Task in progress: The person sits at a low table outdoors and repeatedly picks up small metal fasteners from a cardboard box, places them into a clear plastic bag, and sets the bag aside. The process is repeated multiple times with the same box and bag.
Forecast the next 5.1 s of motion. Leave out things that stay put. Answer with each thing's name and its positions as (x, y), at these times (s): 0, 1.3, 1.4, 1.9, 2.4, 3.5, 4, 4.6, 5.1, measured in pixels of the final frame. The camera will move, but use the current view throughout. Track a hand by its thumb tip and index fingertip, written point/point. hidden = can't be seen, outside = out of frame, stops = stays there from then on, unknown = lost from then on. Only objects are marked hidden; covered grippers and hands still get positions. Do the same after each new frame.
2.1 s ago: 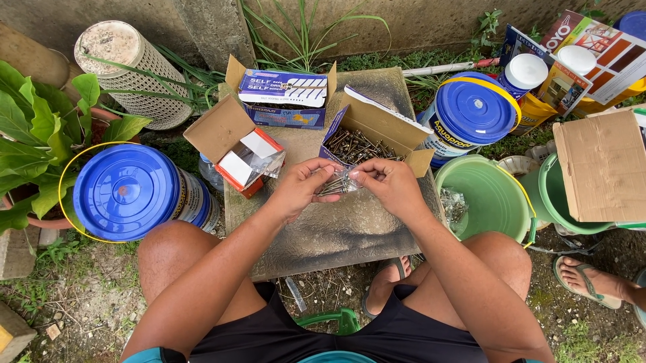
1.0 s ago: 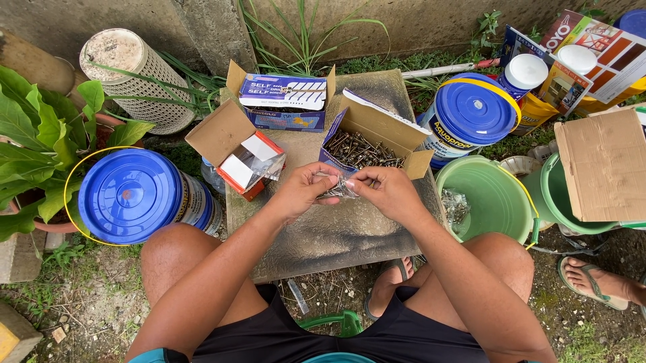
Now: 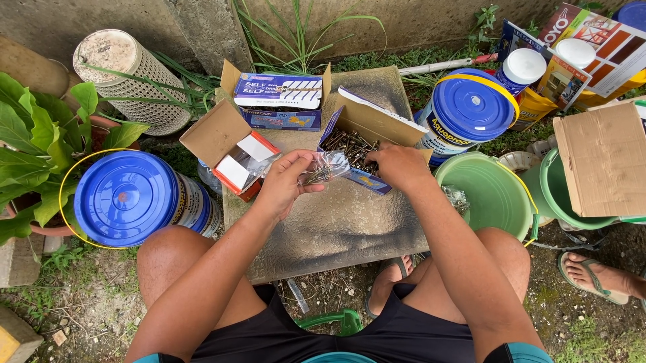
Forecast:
small clear plastic bag: (325, 167) (322, 164) (323, 164) (334, 175) (329, 178) (340, 171) (338, 172) (340, 177) (342, 179)
metal screws: hidden (366, 151) (365, 155) (346, 167) hidden hidden hidden hidden hidden
left hand: (308, 156)/(317, 156) (303, 152)/(311, 153) (302, 153)/(311, 154) (317, 162)/(327, 163) (319, 164)/(329, 163) (335, 179)/(333, 161) (339, 184)/(331, 162) (334, 177)/(333, 166) (336, 175)/(336, 174)
right hand: (380, 173)/(369, 164) (378, 154)/(375, 144) (379, 158)/(375, 149) (355, 172)/(357, 163) (343, 175)/(346, 168) (349, 167)/(351, 162) (350, 167)/(347, 162) (345, 171)/(345, 164) (352, 167)/(346, 166)

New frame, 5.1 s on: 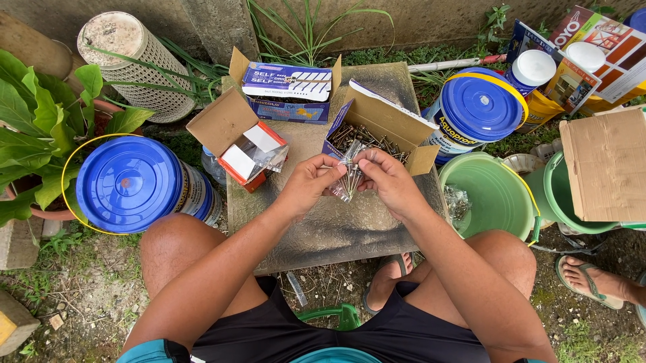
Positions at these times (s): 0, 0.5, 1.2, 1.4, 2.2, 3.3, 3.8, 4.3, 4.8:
small clear plastic bag: (348, 172) (348, 175) (340, 164) (342, 163) (340, 168) (513, 157) hidden hidden hidden
left hand: (343, 169)/(342, 167) (343, 172)/(341, 165) (337, 161)/(332, 153) (335, 161)/(335, 151) (333, 161)/(330, 156) (275, 116)/(273, 114) (276, 140)/(258, 127) (280, 156)/(262, 143) (283, 150)/(267, 135)
right hand: (360, 161)/(353, 160) (351, 174)/(351, 159) (344, 181)/(343, 181) (344, 184)/(344, 183) (352, 167)/(349, 162) (513, 151)/(512, 154) (523, 140)/(532, 141) (424, 136)/(423, 126) (394, 158)/(387, 154)

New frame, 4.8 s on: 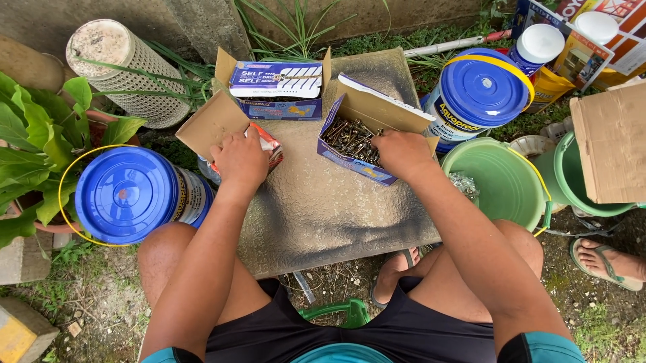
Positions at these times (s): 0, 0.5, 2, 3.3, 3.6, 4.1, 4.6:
small clear plastic bag: hidden (274, 136) (323, 169) (330, 185) (331, 176) (329, 177) (328, 181)
left hand: (269, 152)/(252, 138) (274, 148)/(271, 142) (318, 155)/(321, 153) (333, 170)/(341, 169) (332, 169)/(337, 173) (328, 164)/(335, 169) (328, 163)/(337, 172)
right hand: (385, 153)/(377, 149) (386, 149)/(382, 153) (371, 138)/(367, 131) (341, 167)/(340, 161) (339, 172)/(338, 167) (337, 184)/(339, 171) (342, 179)/(343, 174)

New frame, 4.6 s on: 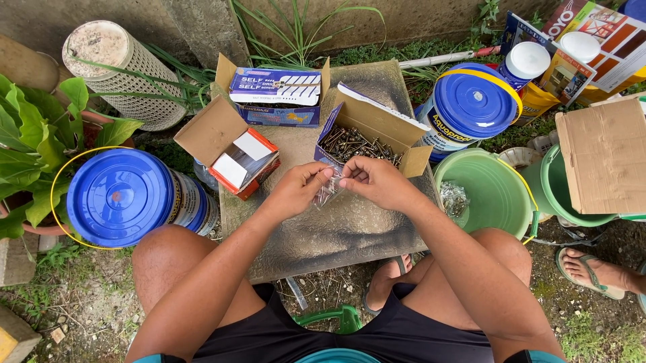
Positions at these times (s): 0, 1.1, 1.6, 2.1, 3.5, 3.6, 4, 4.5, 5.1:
small clear plastic bag: (329, 187) (327, 172) (330, 174) (328, 176) (324, 180) (324, 181) (323, 172) stops
metal screws: hidden hidden (358, 157) (343, 169) hidden hidden hidden hidden hidden
left hand: (330, 169)/(338, 178) (323, 165)/(326, 163) (327, 165)/(332, 166) (325, 166)/(330, 167) (325, 167)/(332, 169) (326, 164)/(332, 167) (318, 160)/(326, 164) (320, 160)/(325, 158) (316, 158)/(319, 160)
right hand: (343, 185)/(343, 180) (364, 158)/(363, 152) (373, 161)/(371, 152) (353, 168)/(353, 162) (337, 185)/(339, 182) (336, 185)/(340, 179) (361, 148)/(359, 147) (386, 161)/(379, 164) (386, 157)/(375, 168)

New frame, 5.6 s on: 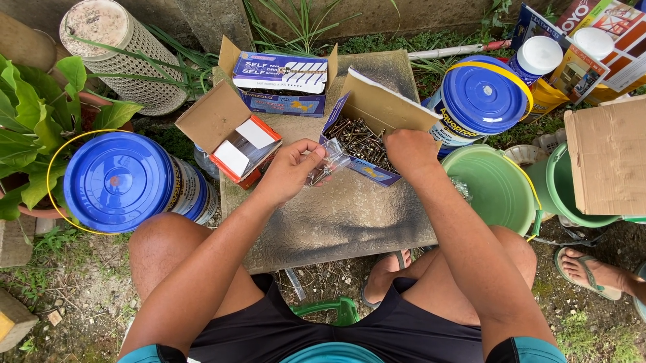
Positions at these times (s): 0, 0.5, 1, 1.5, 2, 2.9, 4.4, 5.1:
small clear plastic bag: (328, 162) (328, 162) (328, 160) (330, 163) (331, 168) (326, 172) (328, 162) (329, 176)
metal screws: hidden hidden (375, 139) (360, 154) (343, 162) hidden hidden hidden
left hand: (323, 150)/(327, 152) (321, 148)/(326, 151) (321, 147)/(326, 151) (323, 149)/(330, 152) (328, 154)/(335, 156) (328, 155)/(335, 155) (318, 147)/(328, 149) (328, 158)/(339, 159)
right hand: (398, 143)/(395, 151) (399, 142)/(398, 150) (381, 133)/(384, 132) (374, 161)/(357, 148) (347, 164)/(349, 149) (340, 166)/(336, 165) (394, 133)/(397, 128) (340, 162)/(345, 156)

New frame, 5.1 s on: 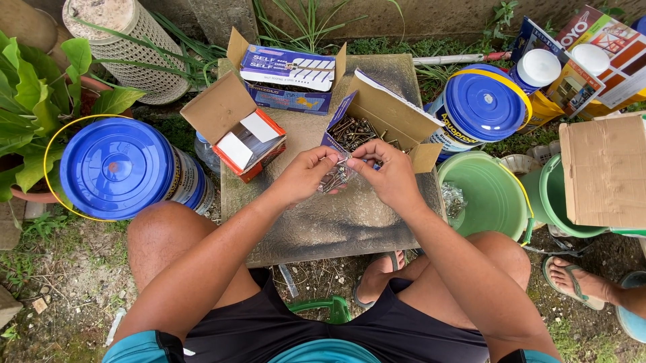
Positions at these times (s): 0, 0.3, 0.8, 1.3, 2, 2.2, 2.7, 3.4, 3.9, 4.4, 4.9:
small clear plastic bag: (335, 174) (331, 171) (332, 169) (334, 175) (337, 177) (337, 177) (334, 162) (331, 161) (330, 159) (340, 167) (335, 175)
left hand: (335, 157)/(345, 158) (330, 150)/(339, 152) (331, 151)/(339, 152) (335, 156)/(342, 152) (333, 162)/(344, 157) (333, 159)/(345, 155) (324, 147)/(334, 144) (322, 144)/(330, 141) (321, 142)/(331, 139) (331, 153)/(341, 149) (334, 158)/(345, 154)
right hand: (347, 162)/(352, 155) (351, 160)/(343, 153) (346, 171)/(342, 151) (350, 169)/(340, 161) (356, 171)/(346, 169) (360, 170)/(350, 168) (390, 143)/(385, 140) (392, 163)/(391, 162) (395, 160)/(391, 158) (365, 164)/(364, 152) (346, 167)/(344, 161)

